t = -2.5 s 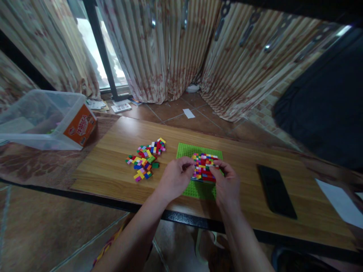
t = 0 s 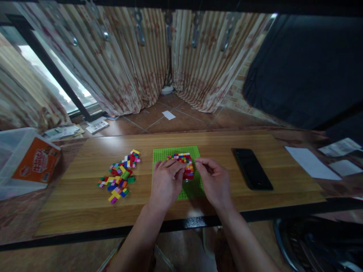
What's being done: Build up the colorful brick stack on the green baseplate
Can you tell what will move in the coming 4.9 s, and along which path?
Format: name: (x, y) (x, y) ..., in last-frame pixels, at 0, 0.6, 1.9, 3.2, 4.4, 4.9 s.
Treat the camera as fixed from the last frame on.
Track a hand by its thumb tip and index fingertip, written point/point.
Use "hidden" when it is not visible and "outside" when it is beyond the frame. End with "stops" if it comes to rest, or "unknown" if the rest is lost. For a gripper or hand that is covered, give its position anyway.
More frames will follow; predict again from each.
left hand: (183, 168)/(188, 170) (183, 168)/(188, 172) (180, 168)/(184, 172) (177, 171)/(184, 166) (177, 168)/(173, 156) (179, 170)/(173, 156)
right hand: (198, 163)/(193, 163) (197, 164)/(192, 163) (199, 163)/(194, 163) (188, 173)/(181, 171) (197, 168)/(191, 164) (196, 168)/(192, 165)

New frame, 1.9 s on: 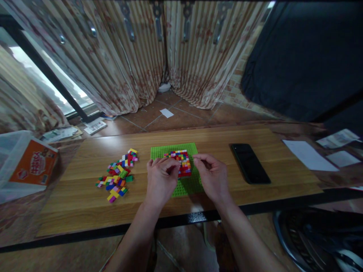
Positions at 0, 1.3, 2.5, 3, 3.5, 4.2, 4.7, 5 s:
left hand: (178, 165)/(182, 169) (175, 168)/(181, 163) (175, 166)/(170, 154) (177, 167)/(170, 154) (147, 165)/(143, 156) (107, 186)/(110, 178) (109, 185)/(107, 183) (111, 181)/(104, 184)
right hand: (196, 160)/(191, 159) (186, 170)/(179, 168) (194, 164)/(188, 161) (193, 164)/(189, 162) (183, 169)/(184, 163) (183, 167)/(183, 164) (185, 165)/(185, 162) (186, 164)/(185, 162)

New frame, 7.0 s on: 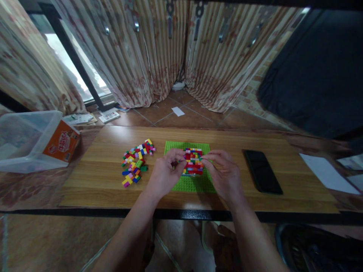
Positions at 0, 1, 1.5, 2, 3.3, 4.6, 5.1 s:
small green brick: (200, 159) (190, 161) hidden hidden hidden hidden hidden
left hand: (185, 162)/(186, 158) (176, 163)/(179, 159) (176, 163)/(180, 160) (178, 161)/(178, 159) (176, 163)/(180, 161) (176, 164)/(180, 161) (177, 166)/(181, 161)
right hand: (203, 160)/(200, 161) (196, 162)/(194, 164) (201, 159)/(200, 157) (199, 159)/(199, 153) (198, 161)/(200, 150) stops

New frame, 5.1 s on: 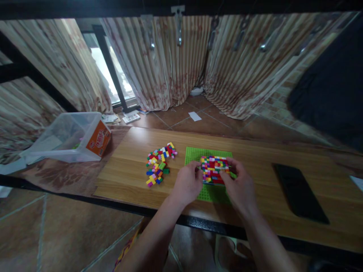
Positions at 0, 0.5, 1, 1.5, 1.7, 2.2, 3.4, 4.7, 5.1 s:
red brick: hidden hidden (162, 162) (187, 163) (204, 167) (220, 169) (225, 167) (251, 161) (235, 163)
lime green brick: hidden hidden hidden (185, 160) (199, 166) (210, 172) (209, 164) (196, 162) (196, 162)
small purple brick: hidden hidden hidden hidden hidden hidden (212, 171) (198, 167) hidden
left hand: (200, 172)/(203, 167) (164, 162)/(161, 161) (161, 164)/(162, 166) (190, 163)/(187, 161) (203, 170)/(201, 166) (215, 179)/(214, 171) (215, 170)/(212, 161) (201, 168)/(198, 163) (201, 169)/(203, 165)
right hand: (221, 169)/(225, 159) (221, 169)/(224, 160) (223, 167)/(224, 160) (228, 166)/(228, 159) (221, 169)/(219, 161) (214, 171)/(211, 167) (221, 171)/(222, 166) (245, 164)/(242, 157) (236, 167)/(231, 161)

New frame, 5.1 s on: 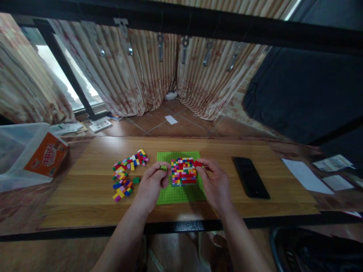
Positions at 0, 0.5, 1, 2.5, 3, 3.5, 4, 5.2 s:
red brick: (197, 164) (189, 167) (189, 166) hidden (187, 167) stops
lime green brick: (163, 168) (168, 174) (172, 177) (179, 181) (197, 167) (198, 162) (185, 165) (179, 164)
small purple brick: hidden hidden hidden (176, 174) (171, 175) (149, 173) hidden (147, 174)
left hand: (168, 174)/(170, 169) (172, 181)/(177, 177) (173, 184)/(183, 171) (184, 184)/(185, 169) (174, 177)/(175, 175) (150, 175)/(151, 177) (165, 172)/(169, 167) (170, 174)/(178, 165)
right hand: (200, 167)/(196, 162) (191, 170)/(187, 167) (192, 164)/(198, 156) (178, 185)/(175, 178) (199, 168)/(201, 163) (198, 165)/(200, 160) (186, 168)/(186, 162) (183, 163)/(187, 156)

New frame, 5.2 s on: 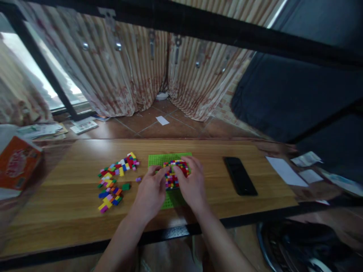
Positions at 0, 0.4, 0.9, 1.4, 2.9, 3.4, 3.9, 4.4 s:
dark green brick: (126, 187) (126, 187) (126, 187) hidden (168, 179) (170, 177) (173, 178) (181, 169)
left hand: (163, 178)/(171, 168) (163, 176)/(170, 168) (162, 180)/(172, 168) (145, 173)/(153, 167) (173, 185)/(169, 181) (171, 180)/(170, 178) (171, 180)/(170, 180) (163, 177)/(164, 180)
right hand: (176, 166)/(180, 159) (174, 163)/(180, 154) (174, 164)/(179, 154) (190, 161)/(192, 158) (170, 181)/(169, 178) (172, 179)/(169, 180) (178, 177)/(176, 180) (181, 171)/(180, 171)

